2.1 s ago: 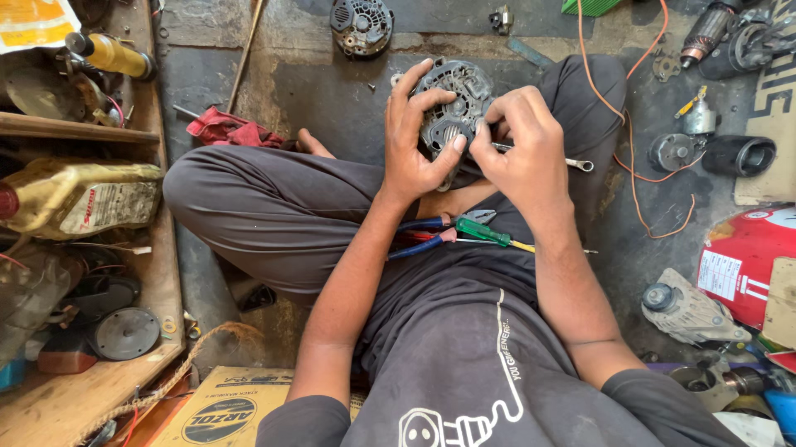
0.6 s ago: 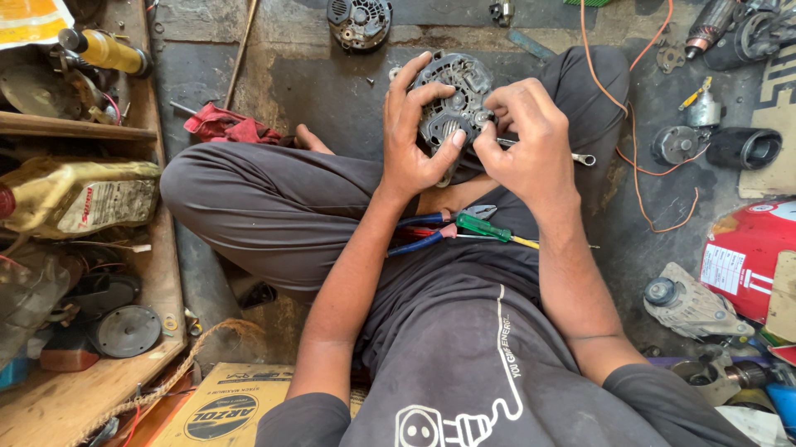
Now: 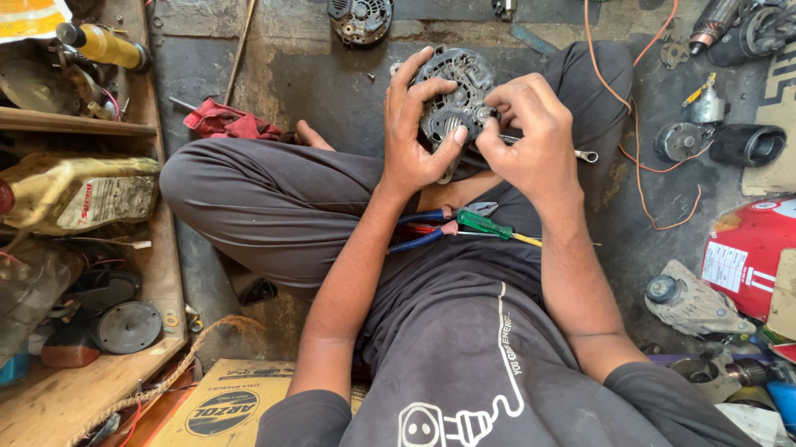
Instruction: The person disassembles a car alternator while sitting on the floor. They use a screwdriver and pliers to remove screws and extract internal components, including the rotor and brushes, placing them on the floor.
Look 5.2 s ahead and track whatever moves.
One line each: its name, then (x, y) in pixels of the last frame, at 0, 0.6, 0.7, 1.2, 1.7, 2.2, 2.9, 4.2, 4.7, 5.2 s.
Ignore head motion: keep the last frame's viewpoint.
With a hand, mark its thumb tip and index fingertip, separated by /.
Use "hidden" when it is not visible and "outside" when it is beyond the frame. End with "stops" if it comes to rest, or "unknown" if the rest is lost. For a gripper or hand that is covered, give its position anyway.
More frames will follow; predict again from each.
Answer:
left hand: (462, 131)/(447, 86) (462, 131)/(446, 87) (462, 131)/(447, 86) (463, 131)/(448, 87) (462, 132)/(448, 87) (462, 131)/(447, 86) (462, 131)/(448, 85) (481, 146)/(437, 64) (476, 149)/(429, 48) (478, 147)/(429, 50)
right hand: (491, 119)/(491, 99) (484, 115)/(492, 100) (492, 115)/(495, 92) (482, 116)/(488, 103) (491, 118)/(494, 102) (489, 116)/(490, 107) (481, 115)/(494, 105) (555, 85)/(548, 75) (532, 97)/(514, 89) (479, 62)/(483, 51)

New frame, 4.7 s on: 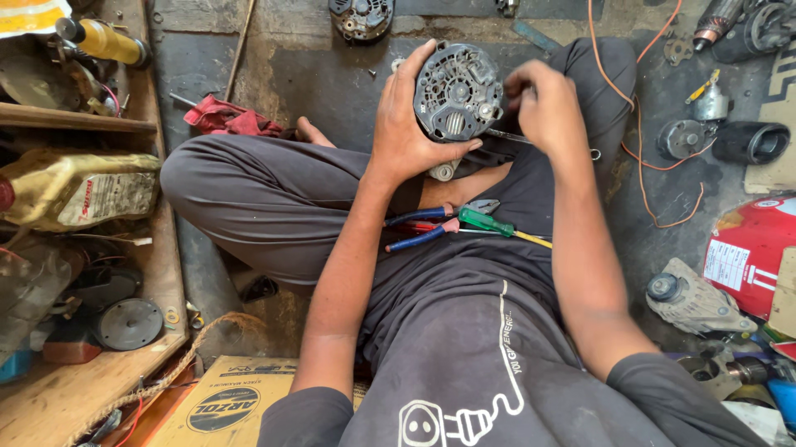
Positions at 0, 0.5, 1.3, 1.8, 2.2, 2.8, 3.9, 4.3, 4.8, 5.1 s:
car alternator: (458, 94) (457, 91) (454, 90) (455, 91) (460, 92) (467, 81) (463, 80) (457, 92) (450, 94) (450, 92)
steel wrench: (540, 143) (540, 143) (601, 133) (602, 192) (603, 220) stops
left hand: (475, 144)/(427, 43) (477, 142)/(427, 44) (472, 140)/(420, 46) (473, 139)/(423, 45) (458, 152)/(436, 35) (439, 34)/(420, 35) (474, 165)/(407, 55) (466, 168)/(398, 71) (455, 168)/(392, 78) (463, 165)/(389, 88)
right hand: (531, 92)/(513, 84) (478, 57)/(483, 46) (581, 141)/(580, 124) (609, 176)/(615, 167) (501, 118)/(507, 75) (483, 108)/(507, 59) (502, 93)/(500, 68) (498, 93)/(497, 72) (487, 116)/(491, 91) (489, 108)/(493, 78)

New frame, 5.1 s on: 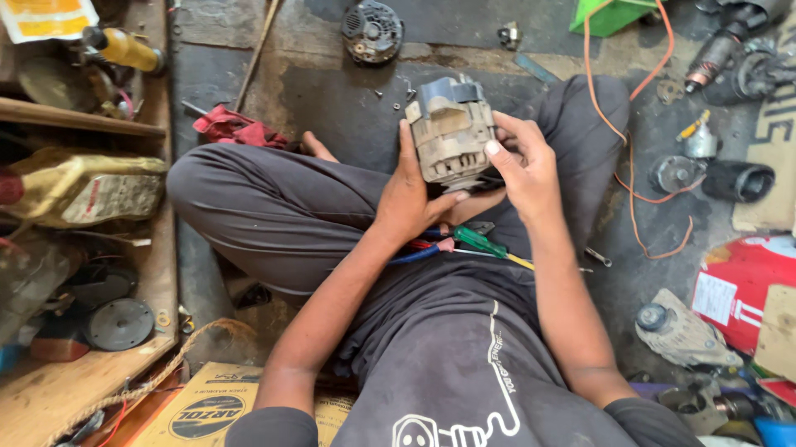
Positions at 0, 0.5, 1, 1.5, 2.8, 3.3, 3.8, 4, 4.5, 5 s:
car alternator: (451, 134) (457, 140) (507, 143) (507, 143) (507, 143) (507, 143) (476, 135) (473, 134) (468, 133) (466, 133)
green and yellow screwdriver: (510, 257) (497, 240) (592, 186) (588, 222) (522, 216) (517, 192) (547, 181) (538, 176) (511, 175) (507, 176)
left hand: (462, 197)/(396, 122) (465, 205)/(399, 118) (470, 225)/(468, 200) (550, 235)/(551, 214) (419, 103)/(452, 169) (455, 144)/(486, 138) (488, 161)/(462, 142) (482, 150)/(460, 140) (472, 145)/(452, 144) (472, 148)/(450, 151)
right hand: (489, 147)/(494, 119) (480, 251)/(481, 230) (641, 177)/(634, 161) (632, 206)/(617, 196) (517, 240)/(514, 215) (526, 227)/(521, 195) (545, 210)/(554, 184) (538, 209)/(543, 185) (507, 215)/(516, 195) (500, 216)/(516, 194)

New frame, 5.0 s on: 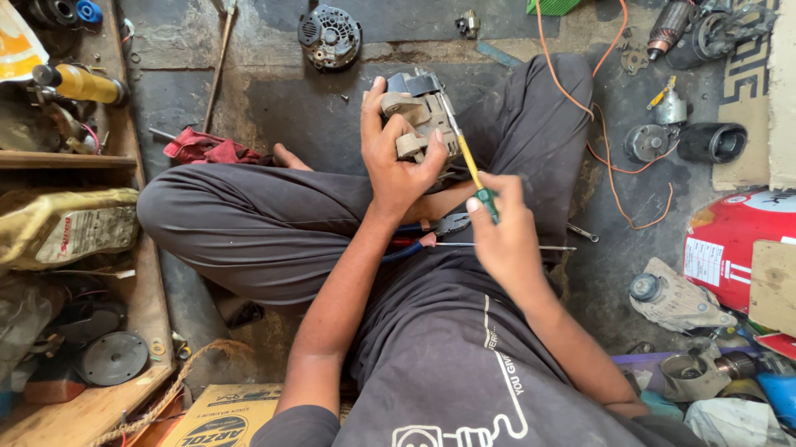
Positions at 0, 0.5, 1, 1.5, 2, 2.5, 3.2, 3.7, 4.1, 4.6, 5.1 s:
car alternator: (420, 120) (421, 123) (421, 125) (425, 118) (460, 115) (455, 122) (434, 121) (428, 119) (431, 119) stops
green and yellow screwdriver: (469, 159) (472, 169) (485, 159) (509, 145) (509, 119) (496, 103) (505, 161) (479, 153) (474, 153) (470, 154) (510, 145)
left hand: (435, 135)/(413, 141) (435, 138)/(413, 142) (433, 138)/(414, 134) (434, 150)/(412, 133) (518, 153)/(511, 128) (481, 152)/(407, 84) (439, 127)/(397, 93) (433, 125)/(387, 88) (472, 153)/(396, 82) (462, 151)/(391, 79) (466, 153)/(390, 80)
right hand: (473, 200)/(486, 176) (482, 201)/(480, 182) (499, 190)/(505, 171) (517, 178)/(521, 160) (524, 171)/(524, 143) (498, 155)/(502, 124) (525, 193)/(531, 165) (502, 183)/(498, 156) (490, 180)/(488, 159) (485, 183)/(483, 165) (527, 183)/(525, 154)

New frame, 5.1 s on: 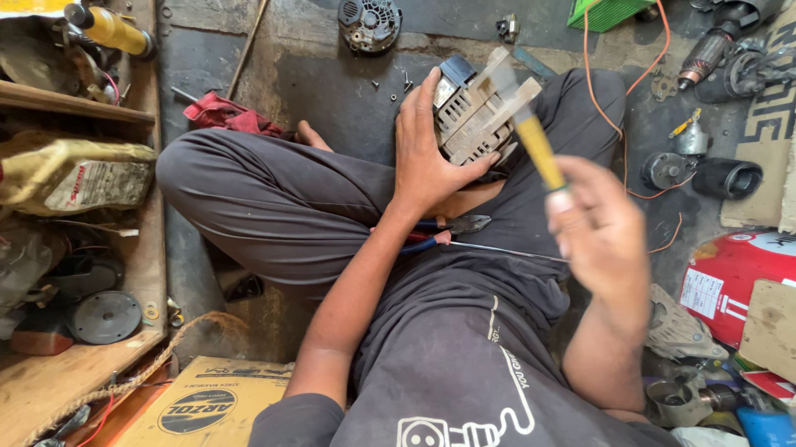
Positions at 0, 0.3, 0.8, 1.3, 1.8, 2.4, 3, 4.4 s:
car alternator: (476, 115) (476, 120) (463, 122) (450, 120) (493, 125) (463, 118) (447, 115) (445, 95)
green and yellow screwdriver: (542, 155) (595, 99) (558, 80) (514, 104) (547, 134) (532, 98) (471, 83) (552, 75)
left hand: (492, 157)/(431, 69) (493, 163)/(408, 101) (444, 173)/(435, 163) (490, 181)/(476, 146) (532, 190)/(541, 170) (474, 148)/(473, 140) (467, 174)/(387, 91) (463, 148)/(402, 52)
right hand: (553, 196)/(554, 167) (556, 136)/(573, 119) (527, 97)/(517, 101) (505, 126)/(509, 109) (537, 167)/(546, 139) (479, 168)/(511, 108) (445, 127)/(474, 118) (529, 113)/(538, 91)

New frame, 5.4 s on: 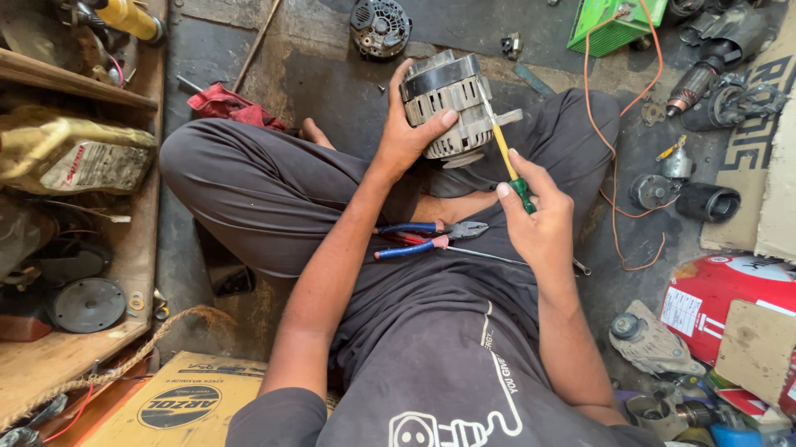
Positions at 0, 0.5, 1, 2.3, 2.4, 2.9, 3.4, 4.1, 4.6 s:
car alternator: (448, 108) (447, 109) (446, 105) (452, 106) (450, 106) (455, 109) (456, 110) (454, 106) (455, 129)
green and yellow screwdriver: (504, 151) (501, 152) (472, 126) (505, 139) (502, 138) (531, 148) (541, 130) (567, 114) (545, 127)
left hand: (450, 116)/(409, 61) (450, 117)/(410, 62) (385, 64)/(424, 51) (419, 62)/(434, 52) (418, 62)/(431, 51) (425, 66)/(433, 55) (420, 66)/(439, 60) (422, 72)/(425, 43) (445, 125)/(422, 54)
right hand: (500, 185)/(511, 152) (494, 186)/(508, 154) (470, 160)/(480, 129) (513, 157)/(515, 131) (513, 160)/(516, 136) (552, 192)/(556, 176) (557, 151)/(523, 142) (560, 111)/(526, 111) (507, 140)/(511, 131)

